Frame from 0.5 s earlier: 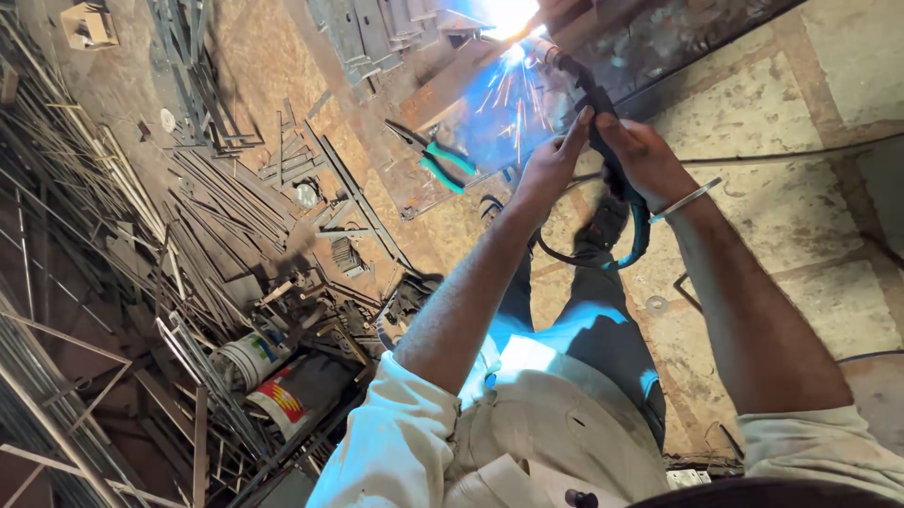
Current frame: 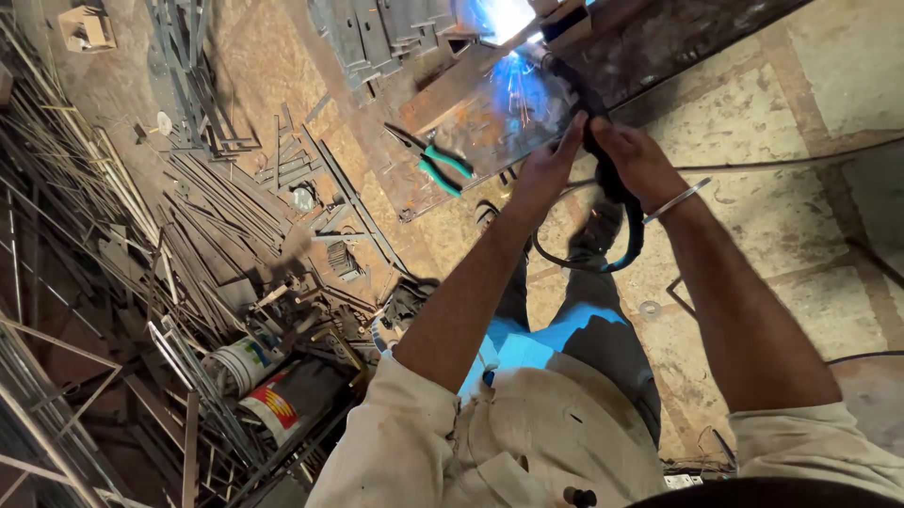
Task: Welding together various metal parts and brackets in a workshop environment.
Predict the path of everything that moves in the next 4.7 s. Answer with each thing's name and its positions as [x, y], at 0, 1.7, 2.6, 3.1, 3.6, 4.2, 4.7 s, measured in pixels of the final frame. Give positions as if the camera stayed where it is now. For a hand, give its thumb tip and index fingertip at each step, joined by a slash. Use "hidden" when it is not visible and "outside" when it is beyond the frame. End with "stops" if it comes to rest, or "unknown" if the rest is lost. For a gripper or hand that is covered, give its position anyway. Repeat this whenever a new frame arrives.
black welding torch with cable: [586, 99] outside outside outside outside outside outside
left hand: [578, 125]/[580, 161] [452, 296]/[452, 301] [542, 264]/[533, 272] [564, 259]/[555, 273] [564, 254]/[557, 269] [620, 272]/[610, 279] [635, 326]/[621, 328]
right hand: [597, 122]/[588, 150] outside outside unknown

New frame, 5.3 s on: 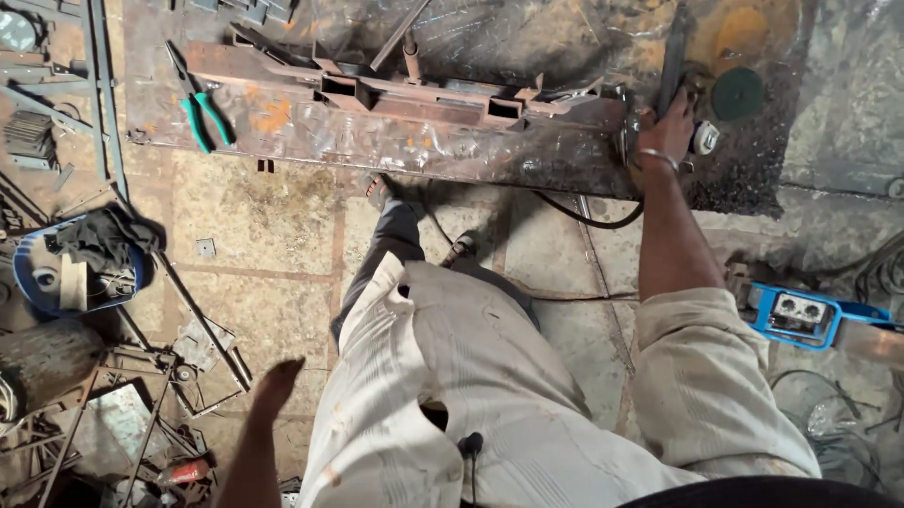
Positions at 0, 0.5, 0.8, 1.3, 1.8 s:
metal T-handle of clamp screw: [401, 31] [401, 31] [401, 31] [412, 18] [411, 3]
left hand: [303, 358]/[296, 359] [321, 262]/[310, 257] [320, 313]/[314, 315] [299, 287]/[298, 288] [208, 138]/[214, 136]
right hand: [646, 111]/[684, 89] [657, 155]/[692, 148] [619, 153]/[638, 146] [396, 1]/outside [423, 43]/outside

